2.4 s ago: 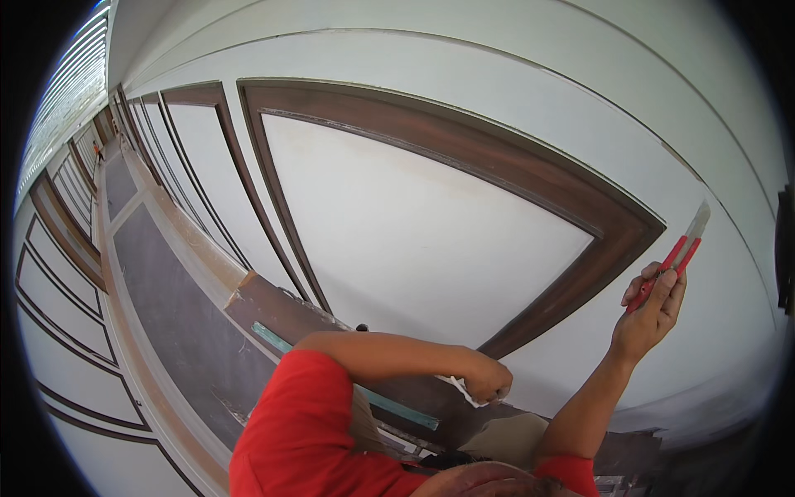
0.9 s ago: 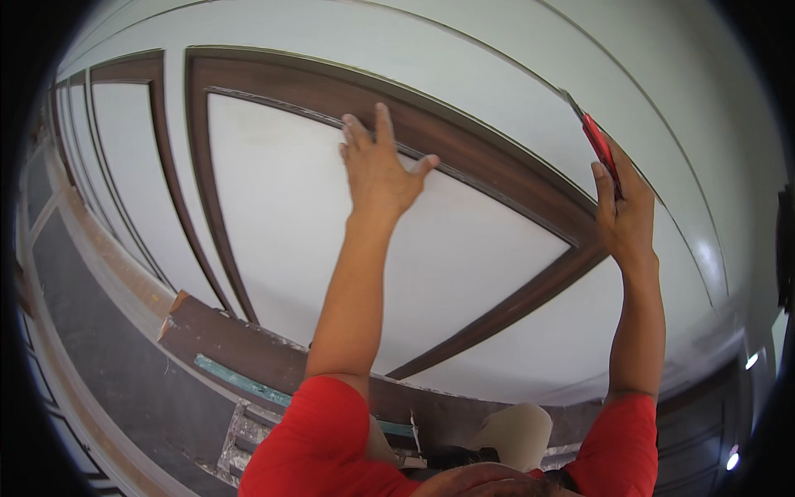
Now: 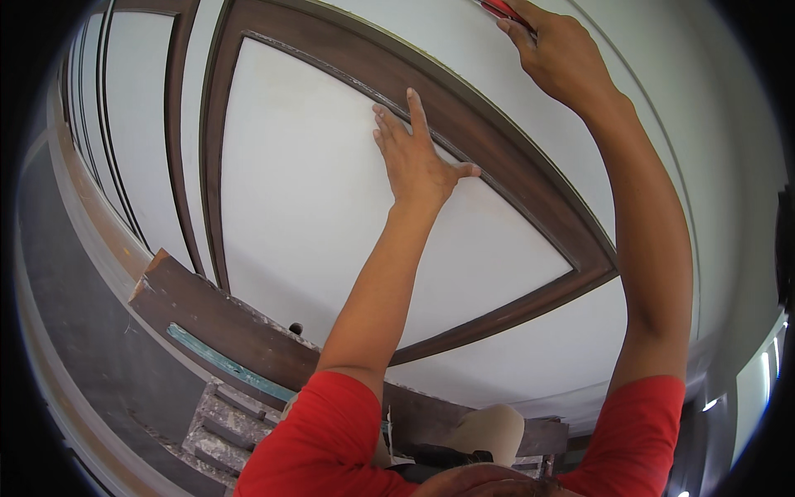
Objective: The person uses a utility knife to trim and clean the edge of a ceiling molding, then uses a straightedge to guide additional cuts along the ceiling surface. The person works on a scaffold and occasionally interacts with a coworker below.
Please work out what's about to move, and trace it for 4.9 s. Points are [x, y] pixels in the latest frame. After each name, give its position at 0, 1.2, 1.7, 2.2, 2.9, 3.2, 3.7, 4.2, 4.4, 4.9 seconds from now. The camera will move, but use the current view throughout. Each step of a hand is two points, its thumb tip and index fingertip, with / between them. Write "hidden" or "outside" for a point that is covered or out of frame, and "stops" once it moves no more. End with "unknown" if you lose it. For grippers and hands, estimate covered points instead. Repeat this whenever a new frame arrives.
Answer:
red utility knife: [502, 10] [702, 207] [658, 161] [636, 168] [630, 172] [630, 171] [637, 181] [641, 193] [642, 194] [647, 205]
left hand: [473, 169]/[407, 91] [461, 180]/[390, 113] [469, 176]/[401, 108] [471, 174]/[405, 103] [467, 169]/[399, 98] [466, 167]/[400, 96] stops
right hand: [509, 18]/[511, 7] [701, 238]/[712, 210] [658, 185]/[666, 154] [641, 195]/[645, 167] [636, 196]/[641, 173] [636, 195]/[641, 172] [641, 206]/[645, 182] [645, 217]/[649, 193] [646, 220]/[650, 196] [649, 230]/[655, 206]

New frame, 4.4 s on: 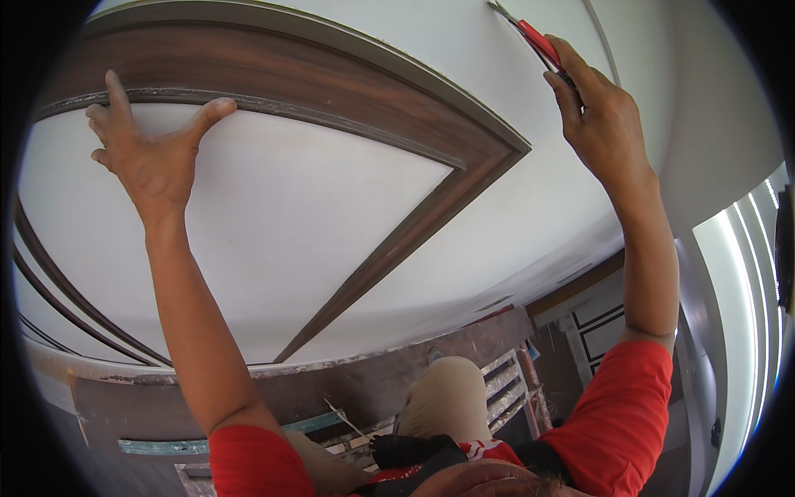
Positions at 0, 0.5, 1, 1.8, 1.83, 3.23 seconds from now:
red utility knife: [537, 41] [548, 56] [561, 75] [581, 114] [580, 112] [513, 10]
right hand: [552, 77]/[552, 41] [560, 91]/[561, 56] [571, 106]/[573, 73] [586, 139]/[590, 110] [586, 139]/[590, 110] [528, 46]/[526, 5]

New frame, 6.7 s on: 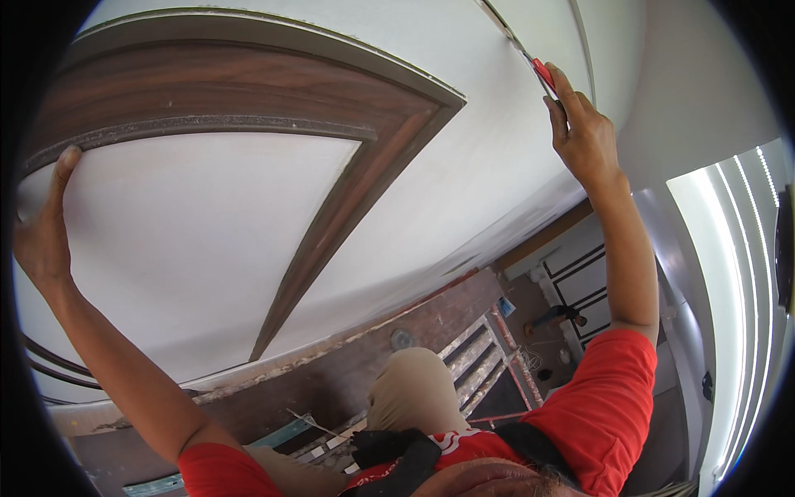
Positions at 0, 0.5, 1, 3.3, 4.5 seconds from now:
red utility knife: [543, 75] [545, 76] [546, 80] [530, 45] [543, 67]
right hand: [546, 98]/[546, 62] [550, 103]/[550, 67] [551, 108]/[553, 73] [536, 74]/[533, 32] [555, 99]/[553, 55]

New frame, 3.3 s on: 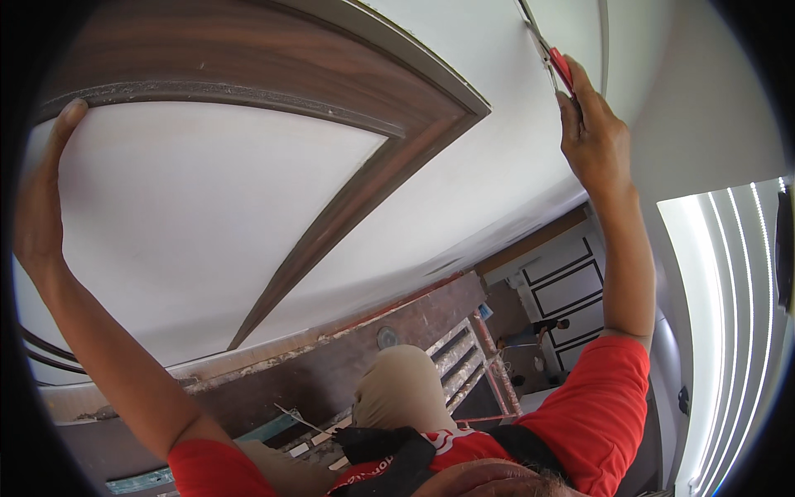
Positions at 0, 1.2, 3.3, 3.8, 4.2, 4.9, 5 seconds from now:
red utility knife: [560, 68] [570, 91] [555, 47] [568, 93] [566, 101] [523, 112] [511, 65]
right hand: [561, 96]/[567, 58] [575, 122]/[581, 82] [557, 78]/[560, 34] [569, 119]/[575, 84] [571, 127]/[576, 96] [527, 150]/[539, 110] [516, 112]/[531, 68]

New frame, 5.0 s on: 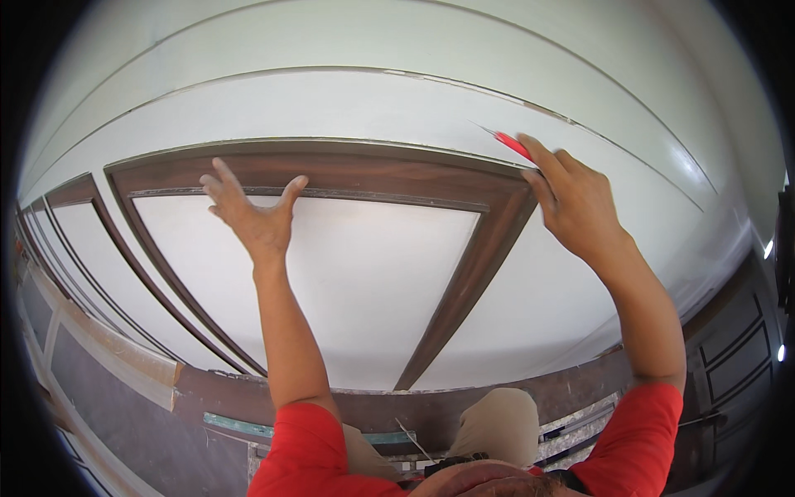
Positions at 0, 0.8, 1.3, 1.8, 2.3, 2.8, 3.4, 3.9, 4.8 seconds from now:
red utility knife: [512, 144] [445, 88] [448, 101] [452, 104] [452, 109] [474, 156] [541, 187] [551, 209] [591, 252]
long white tape strip: [470, 86] [470, 86] [470, 86] [489, 85] [486, 86] [509, 90] [562, 82] [445, 314] [455, 403]
left hand: [300, 177]/[214, 162] [379, 94]/[374, 70] [388, 83]/[389, 71] [390, 79]/[392, 72] [392, 79]/[397, 72] [395, 81]/[412, 75] [505, 22]/[547, 28] [458, 313]/[470, 295] [484, 240]/[474, 212]
right hand: [530, 174]/[526, 139] [484, 112]/[463, 81] [482, 137]/[452, 95] [484, 132]/[452, 95] [483, 133]/[455, 99] [489, 177]/[487, 147] [537, 208]/[554, 183] [547, 227]/[559, 204] [580, 265]/[584, 249]

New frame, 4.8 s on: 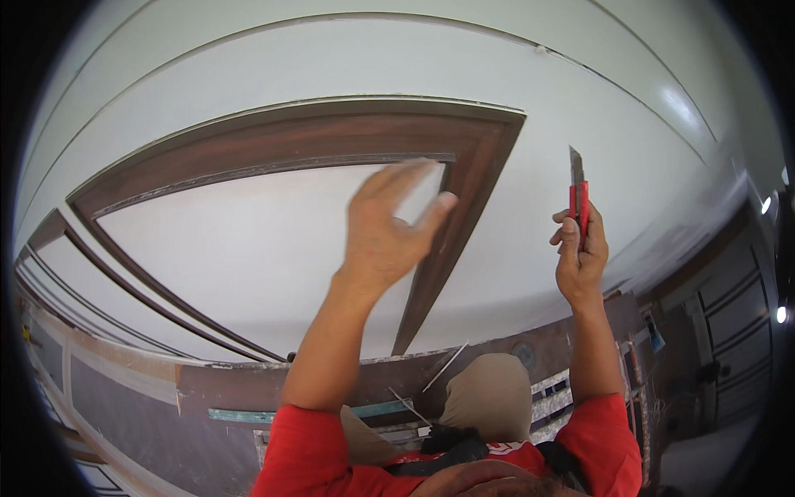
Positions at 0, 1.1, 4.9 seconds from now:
red utility knife: [579, 203] [519, 285] [547, 315]
left hand: [446, 198]/[430, 167] [535, 51]/[521, 38] [306, 97]/[277, 69]
right hand: [566, 218]/[570, 199] [515, 298]/[508, 282] [556, 320]/[549, 314]

